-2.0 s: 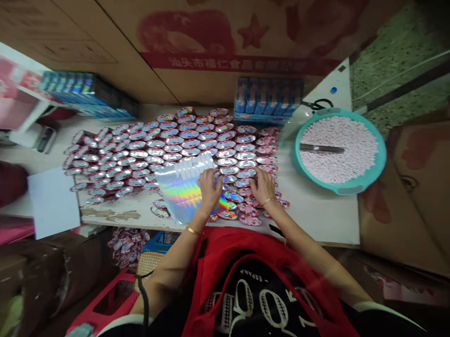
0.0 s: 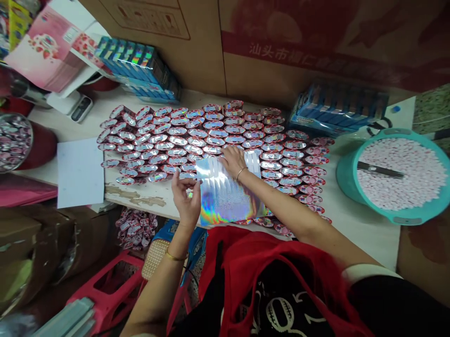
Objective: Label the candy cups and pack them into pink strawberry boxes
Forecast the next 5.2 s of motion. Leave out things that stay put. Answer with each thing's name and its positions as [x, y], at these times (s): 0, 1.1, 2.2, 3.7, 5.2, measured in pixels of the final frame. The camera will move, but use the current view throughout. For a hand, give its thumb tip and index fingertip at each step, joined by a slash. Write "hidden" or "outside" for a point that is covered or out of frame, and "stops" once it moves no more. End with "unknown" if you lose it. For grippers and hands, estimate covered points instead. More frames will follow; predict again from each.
holographic label sheet: [226, 192] [230, 189] [245, 191] [229, 187] [226, 187]
small holographic label: [188, 185] hidden [303, 208] hidden hidden
left hand: [200, 183]/[179, 168] [223, 166]/[212, 151] [295, 205]/[289, 206] [199, 164]/[201, 161] [182, 187]/[160, 173]
right hand: [219, 156]/[220, 155] [240, 162]/[240, 154] [315, 210]/[309, 215] [207, 158]/[207, 163] [204, 158]/[205, 158]

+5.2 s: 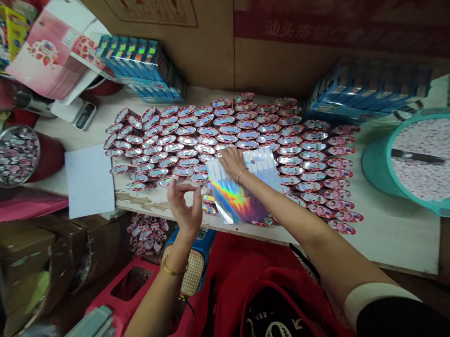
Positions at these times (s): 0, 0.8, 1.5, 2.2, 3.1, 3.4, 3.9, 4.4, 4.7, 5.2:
holographic label sheet: [243, 185] [243, 180] [243, 180] [243, 180] [243, 180] [244, 184] [250, 204] [321, 275] [341, 282] [298, 222]
small holographic label: [188, 187] [331, 222] [328, 207] [334, 220] [317, 216] hidden hidden hidden hidden hidden
left hand: [201, 189]/[177, 175] [326, 219]/[302, 194] [319, 204]/[315, 185] unknown
right hand: [219, 156]/[218, 156] [360, 221]/[332, 221] [339, 211]/[335, 214] [350, 222]/[338, 225] [329, 217]/[325, 207] [282, 177]/[285, 171] [298, 188]/[297, 174] [372, 275]/[399, 197] [368, 269]/[337, 234] [369, 211]/[368, 201]

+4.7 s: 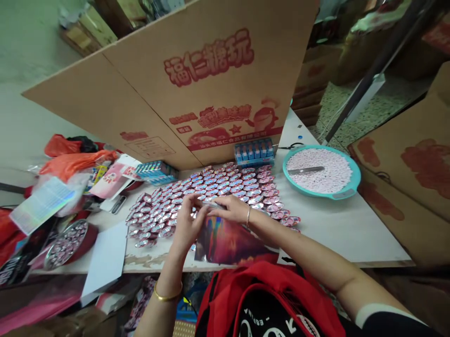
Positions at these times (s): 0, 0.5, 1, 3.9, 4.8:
holographic label sheet: [229, 239] [223, 225] [227, 225] [224, 222] [209, 205]
left hand: [210, 206]/[202, 198] [199, 192]/[197, 198] [230, 201]/[228, 205] unknown
right hand: [207, 214]/[213, 211] [235, 202]/[243, 199] [230, 197]/[236, 200] [238, 195]/[238, 203] [264, 195]/[259, 202]

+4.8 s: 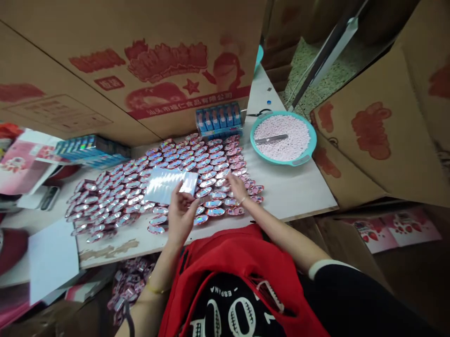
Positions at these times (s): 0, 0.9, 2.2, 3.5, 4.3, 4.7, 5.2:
holographic label sheet: [169, 186] [169, 186] [169, 186] [160, 195] [194, 197] [198, 192] [201, 191]
small holographic label: [210, 190] [237, 211] [256, 199] hidden hidden hidden hidden
left hand: [199, 200]/[183, 181] [230, 211]/[222, 196] [248, 199]/[246, 201] [176, 179]/[173, 168] [192, 177]/[195, 174] [202, 185]/[203, 186] [198, 173]/[201, 162]
right hand: [227, 172]/[223, 179] [243, 207]/[243, 211] [264, 195]/[264, 200] [213, 183]/[217, 171] [197, 170]/[201, 176] [205, 166]/[207, 172] [208, 165]/[210, 172]

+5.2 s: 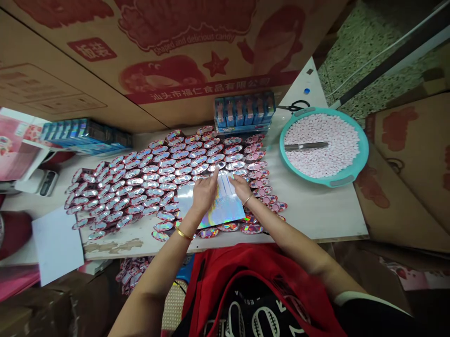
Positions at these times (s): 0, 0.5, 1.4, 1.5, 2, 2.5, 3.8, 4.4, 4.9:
small holographic label: hidden [213, 201] [283, 203] [281, 203] [280, 205] [273, 198] stops
left hand: [213, 182]/[217, 168] [215, 202]/[199, 184] [273, 209]/[269, 190] [271, 208]/[268, 190] [269, 205]/[267, 189] [267, 200]/[262, 201] [267, 201]/[267, 196] [272, 201]/[267, 204] [265, 197]/[263, 200]
right hand: [227, 176]/[228, 181] [232, 177]/[232, 174] [288, 204]/[288, 207] [287, 203]/[285, 206] [291, 203]/[290, 193] [280, 197]/[277, 201] [280, 196]/[278, 199] [284, 199]/[281, 199] [282, 195]/[276, 181]

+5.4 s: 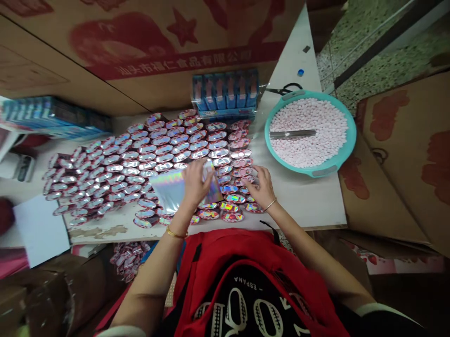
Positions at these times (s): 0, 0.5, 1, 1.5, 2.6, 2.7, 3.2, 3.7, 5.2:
holographic label sheet: [181, 188] [198, 192] [200, 189] [201, 189] [185, 187] stops
small holographic label: hidden hidden [190, 188] hidden [216, 176] [229, 179] [244, 178] [246, 178] [241, 171]
left hand: [214, 173]/[209, 163] [188, 171]/[190, 167] [189, 189]/[189, 186] [189, 178]/[190, 163] [204, 180]/[184, 165] [220, 180]/[204, 166] [238, 183]/[228, 167] [236, 181]/[229, 168] [230, 172]/[229, 163]
right hand: [244, 180]/[249, 165] [201, 169]/[203, 173] [207, 165]/[210, 170] [208, 167]/[209, 170] [235, 174]/[227, 169] [243, 179]/[237, 178] [251, 175]/[251, 178] [253, 174]/[254, 166] [252, 167]/[252, 159]

